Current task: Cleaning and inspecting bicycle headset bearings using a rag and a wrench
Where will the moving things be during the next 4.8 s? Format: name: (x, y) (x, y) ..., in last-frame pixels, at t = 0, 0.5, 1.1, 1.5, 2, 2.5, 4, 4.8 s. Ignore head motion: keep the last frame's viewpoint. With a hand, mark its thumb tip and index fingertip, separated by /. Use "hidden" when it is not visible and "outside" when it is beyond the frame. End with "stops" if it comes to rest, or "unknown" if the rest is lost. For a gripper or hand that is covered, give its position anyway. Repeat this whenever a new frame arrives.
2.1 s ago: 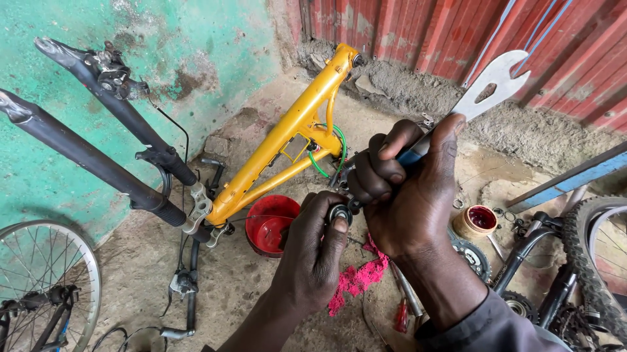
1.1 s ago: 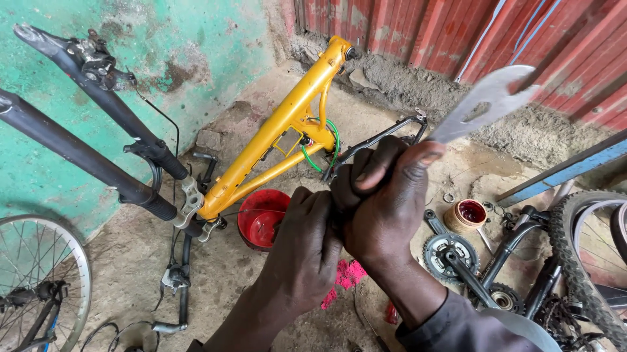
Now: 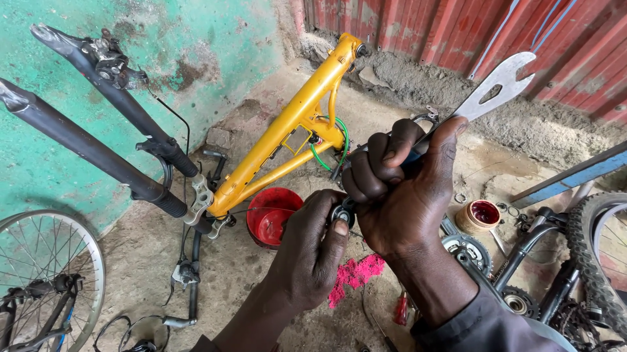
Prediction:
flat silver wrench with dark blue handle: (431, 140) (429, 151) (420, 149) (453, 148) (426, 152) (424, 146) (404, 141) (407, 145)
small round metal bearing assembly: (342, 215) (341, 210) (343, 220) (339, 209) (337, 213) (347, 205) (333, 208) (324, 206)
left hand: (342, 223)/(350, 211) (341, 221)/(347, 214) (352, 236)/(344, 222) (338, 219)/(348, 209) (338, 211)/(349, 216) (345, 202)/(357, 200) (338, 212)/(343, 216) (330, 204)/(335, 209)
right hand: (465, 124)/(404, 171) (454, 148)/(393, 187) (418, 149)/(401, 143) (473, 130)/(428, 125) (454, 124)/(413, 178) (449, 118)/(413, 167) (426, 111)/(408, 161) (429, 120)/(386, 169)

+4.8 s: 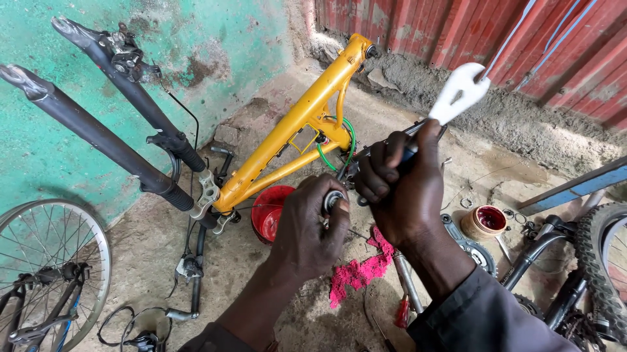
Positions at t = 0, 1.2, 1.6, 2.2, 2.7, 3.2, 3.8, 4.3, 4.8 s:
flat silver wrench with dark blue handle: (416, 145) (324, 205) (324, 205) (328, 203) (320, 203) (322, 204) (327, 200) (347, 197) (338, 197)
small round metal bearing assembly: (333, 201) (307, 204) (305, 205) (303, 200) (302, 197) (306, 200) (309, 194) (311, 189) (318, 197)
left hand: (339, 199)/(343, 205) (299, 177)/(312, 204) (301, 177)/(312, 199) (307, 175)/(314, 208) (288, 164)/(309, 204) (290, 165)/(315, 207) (303, 168)/(317, 203) (293, 174)/(324, 190) (292, 180)/(326, 157)
right hand: (439, 121)/(395, 167) (321, 200)/(317, 228) (318, 200)/(320, 228) (315, 201)/(318, 229) (317, 200)/(313, 232) (321, 198)/(314, 227) (321, 194)/(319, 225) (329, 188)/(332, 204) (312, 209)/(320, 182)

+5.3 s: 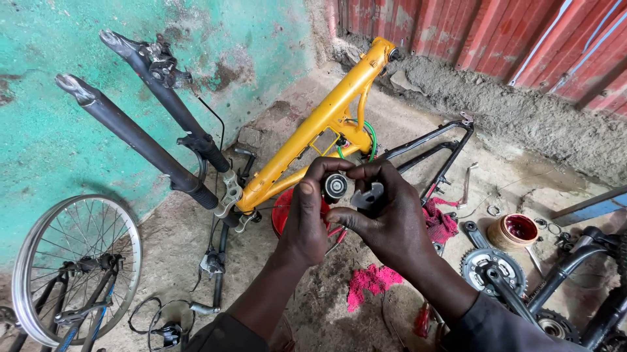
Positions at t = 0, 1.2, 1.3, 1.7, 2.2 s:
flat silver wrench with dark blue handle: (366, 200) (360, 203) (361, 203) (367, 194) (388, 187)
small round metal bearing assembly: (335, 186) (324, 192) (326, 191) (345, 185) (355, 177)
left hand: (310, 176)/(350, 156) (333, 196)/(338, 198) (336, 195)/(341, 197) (333, 181)/(349, 177) (343, 187)/(351, 160)
right hand: (328, 210)/(350, 180) (342, 208)/(350, 193) (342, 207)/(350, 193) (345, 200)/(353, 179) (368, 176)/(365, 170)

